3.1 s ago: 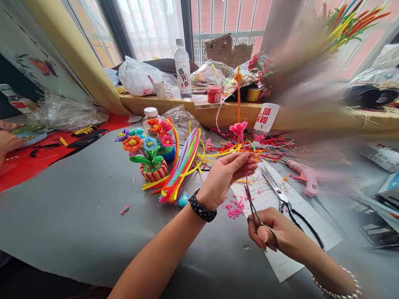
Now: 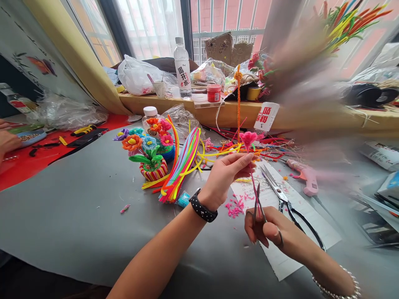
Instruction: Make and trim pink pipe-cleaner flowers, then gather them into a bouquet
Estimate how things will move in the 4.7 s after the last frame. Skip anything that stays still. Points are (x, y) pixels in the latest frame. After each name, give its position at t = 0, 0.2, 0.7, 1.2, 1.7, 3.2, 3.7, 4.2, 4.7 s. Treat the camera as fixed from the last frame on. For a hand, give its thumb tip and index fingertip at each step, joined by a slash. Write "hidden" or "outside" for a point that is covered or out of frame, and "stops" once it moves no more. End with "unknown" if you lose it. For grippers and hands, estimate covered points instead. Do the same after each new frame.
pink pipe-cleaner flower: (247, 141) (255, 146) (253, 145) (243, 140) (236, 142) (246, 148) (243, 146) (257, 155) (254, 151)
small metal scissors: (257, 204) (257, 205) (257, 206) (265, 204) (277, 200) (256, 208) (257, 208) (258, 205) (258, 204)
left hand: (253, 157)/(258, 159) (259, 161)/(263, 164) (258, 159)/(261, 164) (251, 155)/(255, 159) (243, 149)/(247, 152) (252, 156)/(256, 160) (249, 153)/(252, 156) (262, 162)/(266, 167) (258, 160)/(263, 164)
right hand: (271, 228)/(256, 247) (270, 230)/(259, 247) (259, 224)/(270, 247) (253, 214)/(259, 239) (251, 203)/(253, 222) (258, 229)/(266, 250) (251, 224)/(270, 252) (266, 231)/(254, 243) (260, 223)/(262, 241)

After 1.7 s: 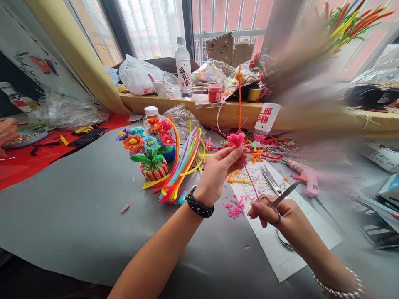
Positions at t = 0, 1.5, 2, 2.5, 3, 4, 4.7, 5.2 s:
pink pipe-cleaner flower: (237, 142) (247, 148) (245, 146) (259, 155) (255, 152) (262, 161) stops
small metal scissors: (278, 201) (257, 209) (258, 209) (259, 206) (259, 205) (264, 203) (261, 205) (261, 204)
left hand: (244, 149)/(248, 152) (254, 156)/(257, 161) (250, 154)/(253, 156) (264, 163)/(267, 168) (259, 161)/(264, 165) (266, 171)/(265, 176) (269, 173)/(261, 180) (268, 170)/(267, 175)
right hand: (252, 204)/(253, 222) (260, 230)/(267, 251) (252, 225)/(271, 252) (267, 231)/(255, 243) (261, 224)/(262, 242) (272, 228)/(261, 238) (253, 218)/(267, 238) (256, 217)/(258, 237)

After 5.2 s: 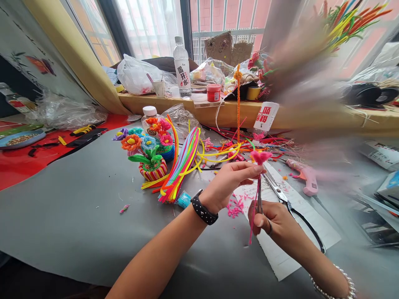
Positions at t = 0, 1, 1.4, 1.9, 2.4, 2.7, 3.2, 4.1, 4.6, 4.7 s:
pink pipe-cleaner flower: (260, 159) (254, 144) (255, 143) (260, 145) (262, 145) (253, 142) (247, 139) (228, 123) (228, 126) (223, 123)
small metal scissors: (260, 203) (281, 195) (261, 201) (257, 204) (257, 205) (257, 201) (255, 202) (238, 184) (229, 179) (229, 182)
left hand: (267, 169)/(265, 174) (261, 165)/(262, 164) (261, 166)/(258, 164) (264, 170)/(261, 166) (264, 170)/(260, 167) (258, 164)/(256, 163) (244, 155)/(245, 153) (225, 143)/(228, 142) (226, 144)/(226, 143) (221, 141)/(222, 140)
right hand: (254, 216)/(257, 237) (254, 200)/(251, 208) (253, 214)/(244, 224) (250, 222)/(253, 230) (242, 217)/(257, 235) (242, 212)/(260, 238) (238, 209)/(255, 221) (228, 193)/(241, 203) (224, 191)/(238, 194) (225, 193)/(239, 194)

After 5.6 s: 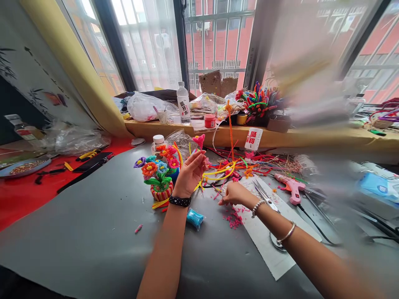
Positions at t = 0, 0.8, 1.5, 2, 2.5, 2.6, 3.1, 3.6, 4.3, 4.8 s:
pink pipe-cleaner flower: (199, 143) (188, 140) (241, 164) (266, 157) (269, 156) (270, 156) (261, 156) (263, 157) (255, 159) (259, 161)
bundle of multicolored pipe cleaners: (191, 152) (191, 152) (191, 152) (194, 165) (203, 154) (206, 153) (236, 166) (236, 166) (236, 170) (240, 169)
left hand: (200, 157)/(201, 153) (194, 154)/(194, 151) (236, 177)/(235, 183) (195, 180)/(188, 172) (199, 160)/(195, 155) (203, 158)/(201, 154) (226, 163)/(230, 161) (229, 165)/(230, 162) (226, 164)/(233, 165) (231, 166)/(245, 173)
right hand: (220, 202)/(223, 203) (219, 193)/(221, 189) (242, 165)/(239, 168) (262, 160)/(261, 161) (265, 157)/(263, 160) (266, 156)/(264, 160) (246, 161)/(256, 166) (244, 163)/(257, 169) (239, 165)/(249, 172) (242, 164)/(251, 173)

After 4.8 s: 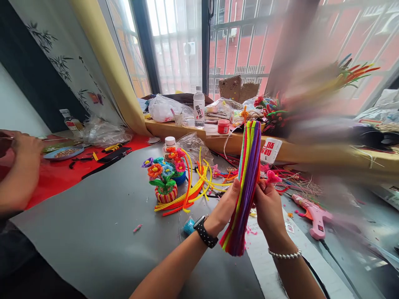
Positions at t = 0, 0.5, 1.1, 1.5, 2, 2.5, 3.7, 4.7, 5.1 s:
pink pipe-cleaner flower: (272, 179) (276, 175) (280, 174) (276, 175) (284, 174) (285, 174) (289, 175) (274, 174) (279, 173)
bundle of multicolored pipe cleaners: (246, 188) (242, 197) (247, 190) (244, 189) (246, 194) (246, 196) (249, 193) (240, 197) (238, 203)
left hand: (238, 180)/(254, 189) (247, 187)/(245, 183) (239, 181)/(248, 190) (249, 191)/(245, 184) (236, 181)/(243, 186) (228, 175)/(238, 178) (232, 177)/(239, 178) (257, 208)/(255, 187) (254, 202)/(253, 185)
right hand: (252, 179)/(261, 191) (255, 177)/(260, 185) (256, 178)/(272, 187) (258, 177)/(264, 189) (258, 178)/(275, 190) (261, 177)/(274, 190) (258, 178)/(267, 182) (249, 184)/(269, 189) (251, 184)/(271, 187)

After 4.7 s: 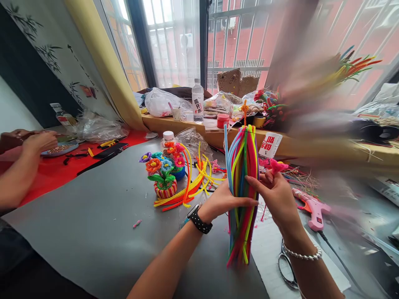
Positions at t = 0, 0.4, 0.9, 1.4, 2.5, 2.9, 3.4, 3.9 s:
pink pipe-cleaner flower: (276, 168) (281, 166) (292, 165) (282, 168) (286, 167) (241, 182) (238, 187) (242, 185)
bundle of multicolored pipe cleaners: (243, 191) (241, 197) (242, 196) (245, 199) (230, 200) (214, 187) (209, 183) (210, 183)
left hand: (259, 202)/(256, 180) (255, 196)/(254, 179) (245, 179)/(248, 175) (260, 202)/(256, 179) (233, 170)/(239, 176) (217, 164)/(220, 163) (210, 157)/(209, 166) (211, 156)/(209, 171)
right hand: (250, 178)/(270, 182) (253, 178)/(273, 180) (259, 177)/(282, 180) (252, 180)/(273, 181) (259, 174)/(272, 181) (218, 202)/(227, 183) (214, 201)/(223, 194) (220, 195)/(228, 191)

